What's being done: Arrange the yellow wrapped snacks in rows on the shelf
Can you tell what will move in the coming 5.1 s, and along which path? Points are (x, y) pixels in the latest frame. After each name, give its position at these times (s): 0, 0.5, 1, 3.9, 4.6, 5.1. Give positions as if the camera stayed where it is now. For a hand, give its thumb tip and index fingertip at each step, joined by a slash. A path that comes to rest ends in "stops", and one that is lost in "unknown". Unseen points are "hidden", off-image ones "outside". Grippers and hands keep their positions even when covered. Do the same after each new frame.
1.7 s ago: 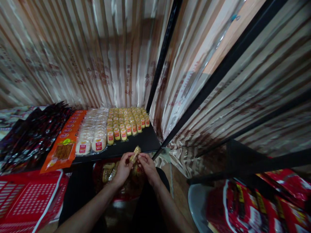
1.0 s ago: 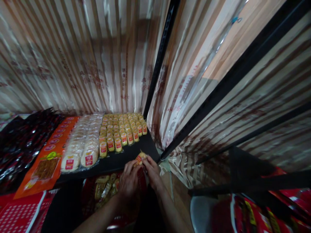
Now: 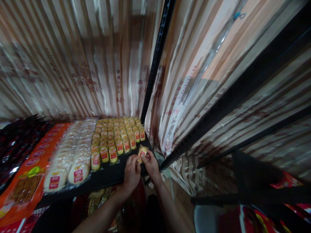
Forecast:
yellow wrapped snack: (142, 153) (140, 153) (143, 146) (138, 140) stops
left hand: (137, 163)/(141, 159) (135, 156)/(138, 147) (137, 149)/(139, 140) (122, 203)/(125, 190) (126, 207)/(129, 193) (125, 187)/(126, 190)
right hand: (142, 155)/(144, 151) (143, 159)/(149, 148) (142, 149)/(145, 144) unknown

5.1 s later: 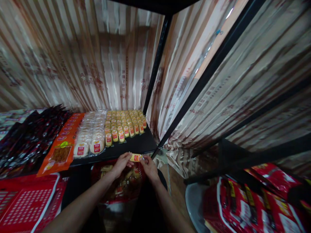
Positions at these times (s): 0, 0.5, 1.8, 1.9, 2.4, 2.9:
yellow wrapped snack: (136, 158) (143, 147) (148, 125) stops
left hand: (133, 153)/(133, 157) (140, 150)/(140, 148) (142, 139)/(145, 132) stops
right hand: (141, 158)/(142, 159) (143, 148)/(146, 146) (147, 127)/(150, 122) stops

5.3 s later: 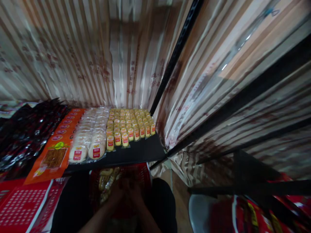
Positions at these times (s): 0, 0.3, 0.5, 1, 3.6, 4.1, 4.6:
yellow wrapped snack: hidden (130, 180) (135, 178) (140, 152) (138, 137) stops
right hand: (126, 185)/(127, 182) (130, 187)/(131, 181) (136, 184)/(135, 177) (141, 157)/(142, 150) unknown

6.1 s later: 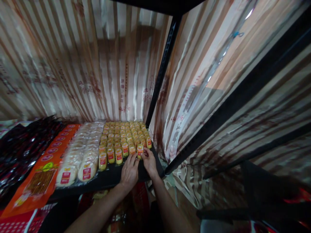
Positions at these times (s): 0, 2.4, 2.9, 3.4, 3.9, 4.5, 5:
yellow wrapped snack: hidden hidden hidden (125, 201) (132, 188) (147, 160) (146, 148)

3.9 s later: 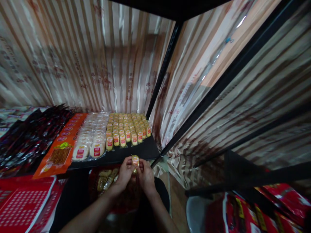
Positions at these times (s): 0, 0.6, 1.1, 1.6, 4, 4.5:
yellow wrapped snack: (136, 162) (147, 144) (146, 136) stops
left hand: (136, 164)/(134, 159) (144, 149)/(146, 142) (139, 148)/(143, 139) (139, 148)/(142, 140) (129, 172)/(130, 171) (130, 160)/(131, 167)
right hand: (138, 166)/(137, 161) (147, 149)/(149, 143) (146, 139)/(148, 135) (146, 139)/(147, 135) (132, 177)/(128, 176) (135, 172)/(134, 171)

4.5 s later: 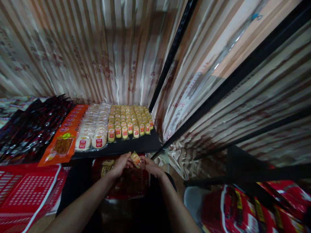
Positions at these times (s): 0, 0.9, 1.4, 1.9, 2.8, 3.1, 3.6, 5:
yellow wrapped snack: (136, 159) (149, 138) (155, 130) (153, 128) stops
left hand: (132, 152)/(133, 159) (148, 136)/(148, 136) (149, 133)/(153, 129) (149, 136)/(154, 131) (140, 153)/(145, 155) (133, 174)/(135, 173) unknown
right hand: (137, 164)/(136, 162) (149, 142)/(153, 136) (155, 133)/(159, 128) (154, 132)/(155, 126) (147, 152)/(146, 148) (134, 174)/(133, 171) (136, 176)/(135, 174) (148, 135)/(150, 133)

